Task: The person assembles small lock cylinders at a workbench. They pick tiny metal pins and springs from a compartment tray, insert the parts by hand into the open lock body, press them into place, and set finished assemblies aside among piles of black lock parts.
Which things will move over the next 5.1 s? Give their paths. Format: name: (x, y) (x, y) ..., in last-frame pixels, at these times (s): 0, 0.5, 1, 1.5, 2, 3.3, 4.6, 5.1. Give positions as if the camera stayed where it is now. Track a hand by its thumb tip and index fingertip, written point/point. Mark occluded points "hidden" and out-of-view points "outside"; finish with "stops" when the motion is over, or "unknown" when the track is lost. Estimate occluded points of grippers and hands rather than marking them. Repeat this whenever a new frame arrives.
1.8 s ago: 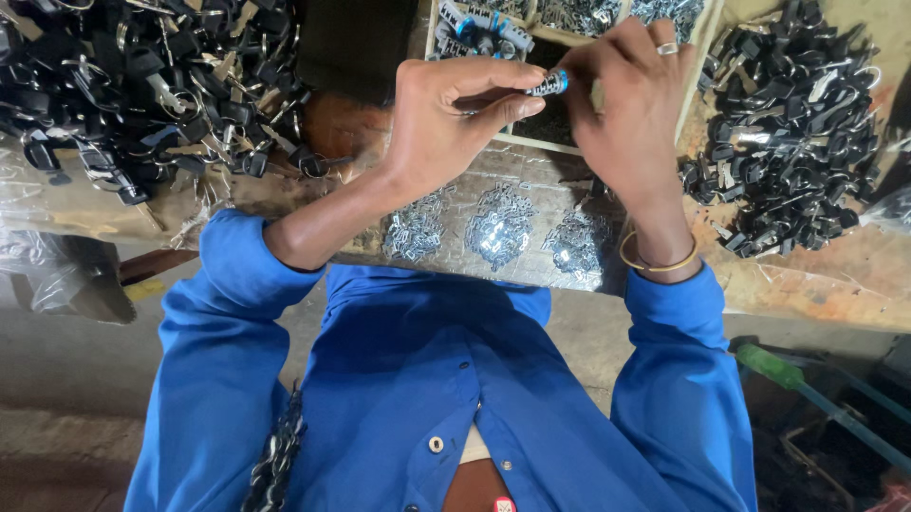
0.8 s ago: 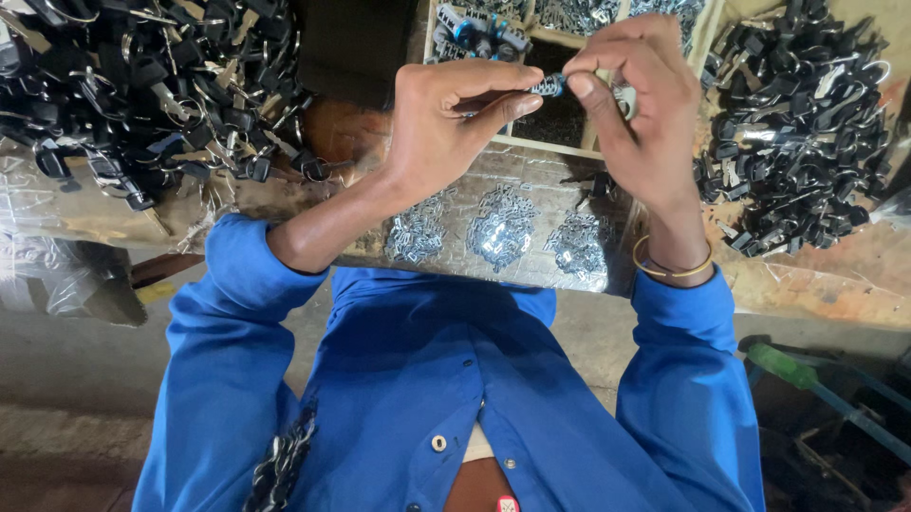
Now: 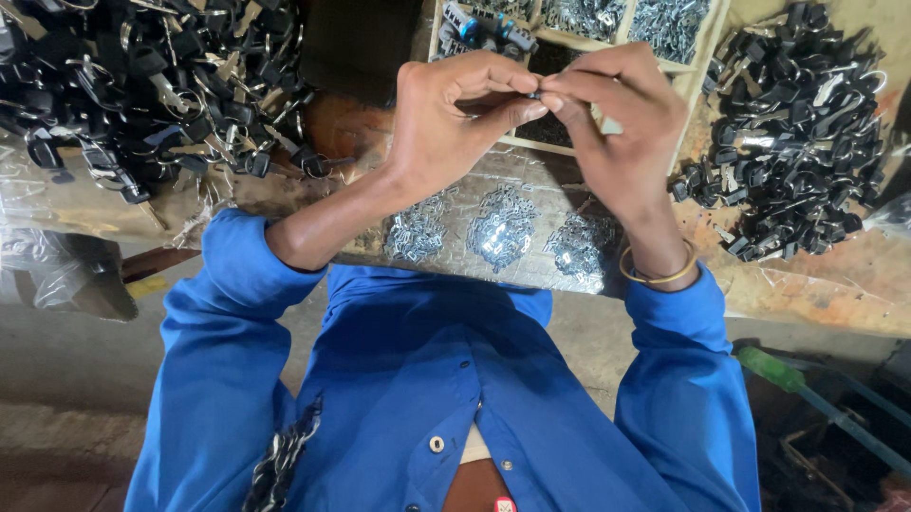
small metal lock cylinder with blue end: (538, 95) (548, 89) (539, 90) (548, 88) (551, 91) (543, 104) (549, 86) (460, 243)
left hand: (533, 102)/(532, 82) (526, 101)/(527, 84) (525, 98)/(526, 87) (526, 97)/(523, 91) (528, 100)/(529, 91) (533, 105)/(535, 91) (531, 95)/(527, 83) (446, 252)/(439, 240)
right hand: (553, 86)/(562, 72) (579, 82)/(578, 75) (562, 89)/(565, 80) (577, 74)/(568, 59) (580, 66)/(593, 55) (557, 108)/(559, 84) (597, 189)/(612, 177) (515, 288)/(532, 265)

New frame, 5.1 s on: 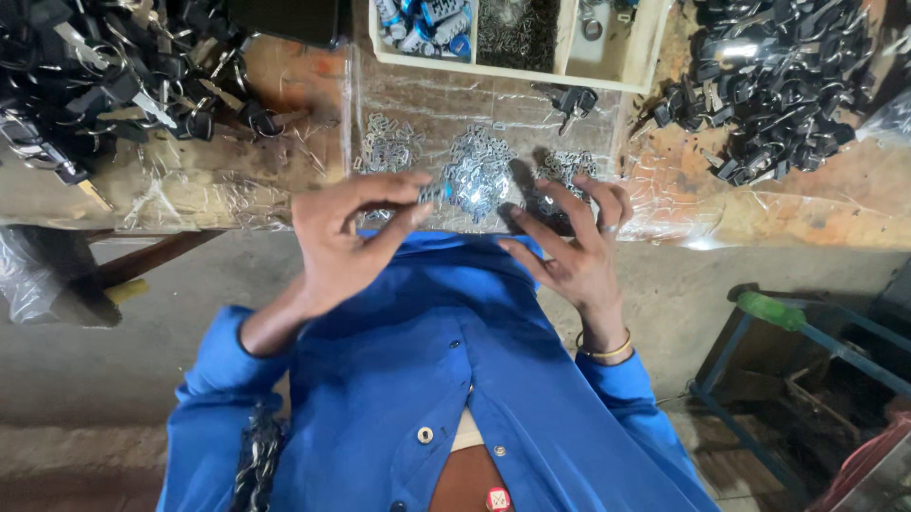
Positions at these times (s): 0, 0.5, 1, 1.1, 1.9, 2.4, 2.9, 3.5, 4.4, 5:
small metal lock cylinder with blue end: (434, 192) (442, 229) (455, 223) (456, 222) (447, 221) (397, 232) (461, 226) (463, 225) (468, 220) (473, 219)
left hand: (421, 204)/(411, 190) (436, 244)/(428, 229) (446, 237)/(439, 221) (446, 239)/(440, 221) (437, 237)/(435, 225) (393, 243)/(381, 234) (452, 240)/(445, 225) (447, 242)/(449, 232) (456, 237)/(454, 219) (446, 240)/(458, 225)
right hand: (501, 243)/(515, 215) (513, 248)/(516, 244) (474, 234)/(479, 224) (468, 232)/(479, 220) (457, 232)/(463, 226) (431, 234)/(425, 223) (502, 220)/(503, 222) (465, 240)/(476, 227) (508, 212)/(509, 211) (476, 238)/(488, 231)

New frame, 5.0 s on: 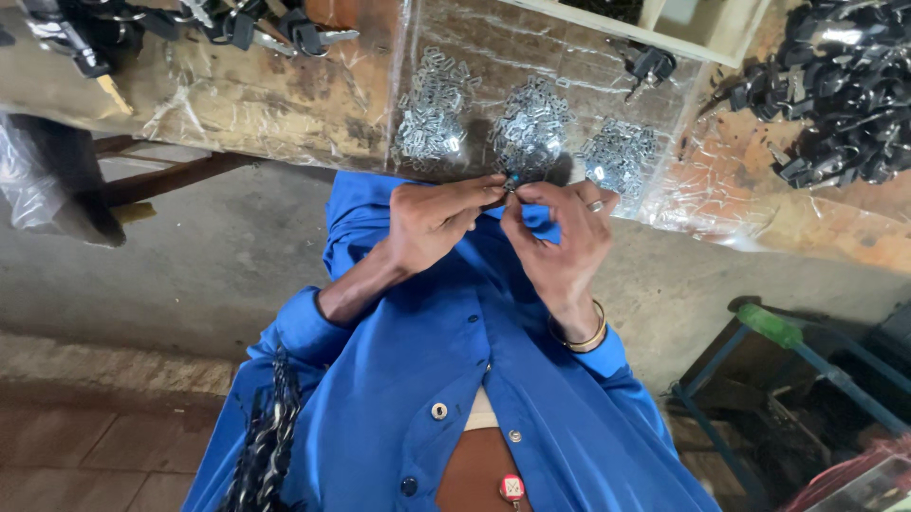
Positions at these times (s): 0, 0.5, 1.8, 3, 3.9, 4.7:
small metal lock cylinder with blue end: (510, 182) (489, 183) (480, 190) (477, 190) (490, 185) (500, 195)
bunch of black-headed keys: (649, 64) (649, 64) (649, 64) (649, 64) (649, 64) (665, 99)
left hand: (477, 201)/(493, 187) (469, 197)/(472, 184) (463, 204)/(464, 189) (459, 206)/(462, 191) (465, 202)/(475, 189) (499, 201)/(498, 171)
right hand: (511, 203)/(527, 196) (543, 217)/(553, 199) (535, 206)/(556, 182) (483, 217)/(491, 194) (486, 201)/(512, 192) (641, 94)/(676, 100)

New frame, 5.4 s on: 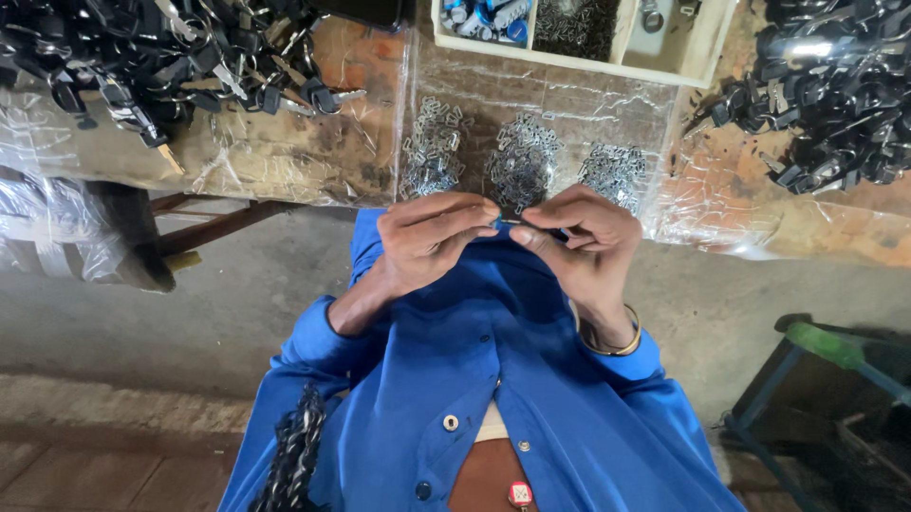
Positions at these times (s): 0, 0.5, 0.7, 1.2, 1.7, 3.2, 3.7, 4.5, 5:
small metal lock cylinder with blue end: (497, 223) (482, 245) (477, 240) (483, 245) (487, 249) hidden hidden hidden hidden
bunch of black-headed keys: (534, 225) (513, 247) (502, 247) (512, 245) hidden (607, 93) (607, 102) stops
left hand: (490, 225)/(487, 210) (475, 247)/(478, 228) (474, 243)/(463, 228) (475, 246)/(466, 232) (483, 250)/(448, 242) outside (589, 7)/outside (566, 4)/outside (566, 23)/outside
right hand: (520, 234)/(534, 216) (508, 255)/(517, 245) (504, 263)/(511, 252) (516, 255)/(522, 246) (501, 271)/(502, 257) (627, 130)/(627, 120) (624, 66)/(626, 45) outside outside

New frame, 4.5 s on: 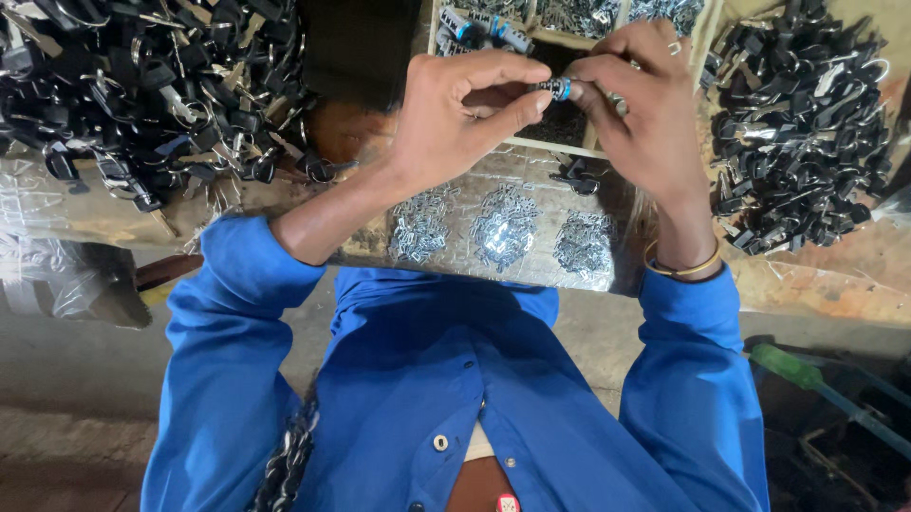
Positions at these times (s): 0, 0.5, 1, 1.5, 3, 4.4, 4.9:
left hand: (539, 100)/(544, 73) (539, 114)/(539, 80) (537, 107)/(539, 81) (540, 108)/(540, 83) (536, 115)/(542, 87) (532, 107)/(537, 84) (531, 111)/(538, 91)
right hand: (577, 87)/(576, 79) (569, 84)/(571, 81) (586, 81)/(587, 64) (563, 93)/(562, 78) (575, 83)/(577, 61) (557, 88)/(560, 79) (572, 91)/(572, 82)

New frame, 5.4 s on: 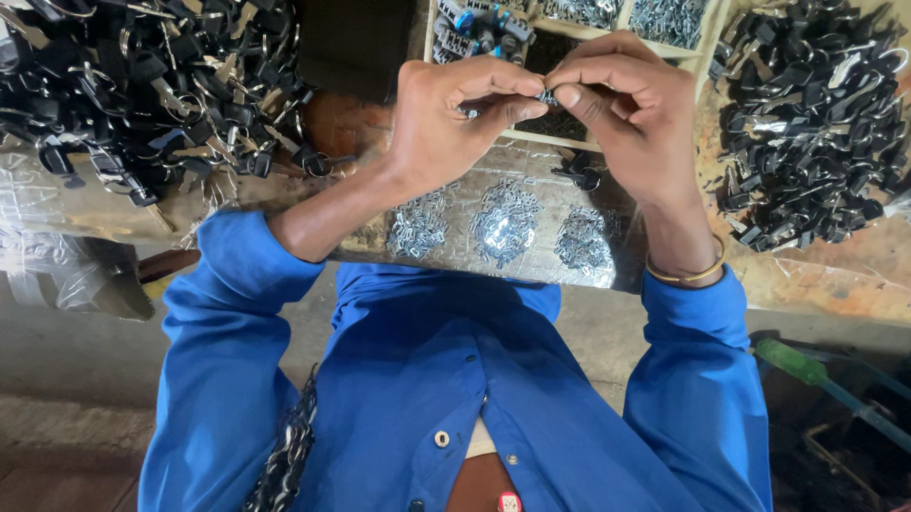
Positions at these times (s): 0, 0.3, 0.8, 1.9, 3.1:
small metal lock cylinder with blue end: (548, 97) (554, 90) (554, 93) (554, 70) (474, 269)
left hand: (534, 101)/(535, 81) (531, 98)/(532, 81) (534, 98)/(536, 81) (533, 82)/(530, 67) (465, 284)/(459, 268)
right hand: (563, 93)/(560, 81) (569, 81)/(569, 72) (580, 87)/(567, 73) (631, 120)/(636, 97) (514, 281)/(520, 279)

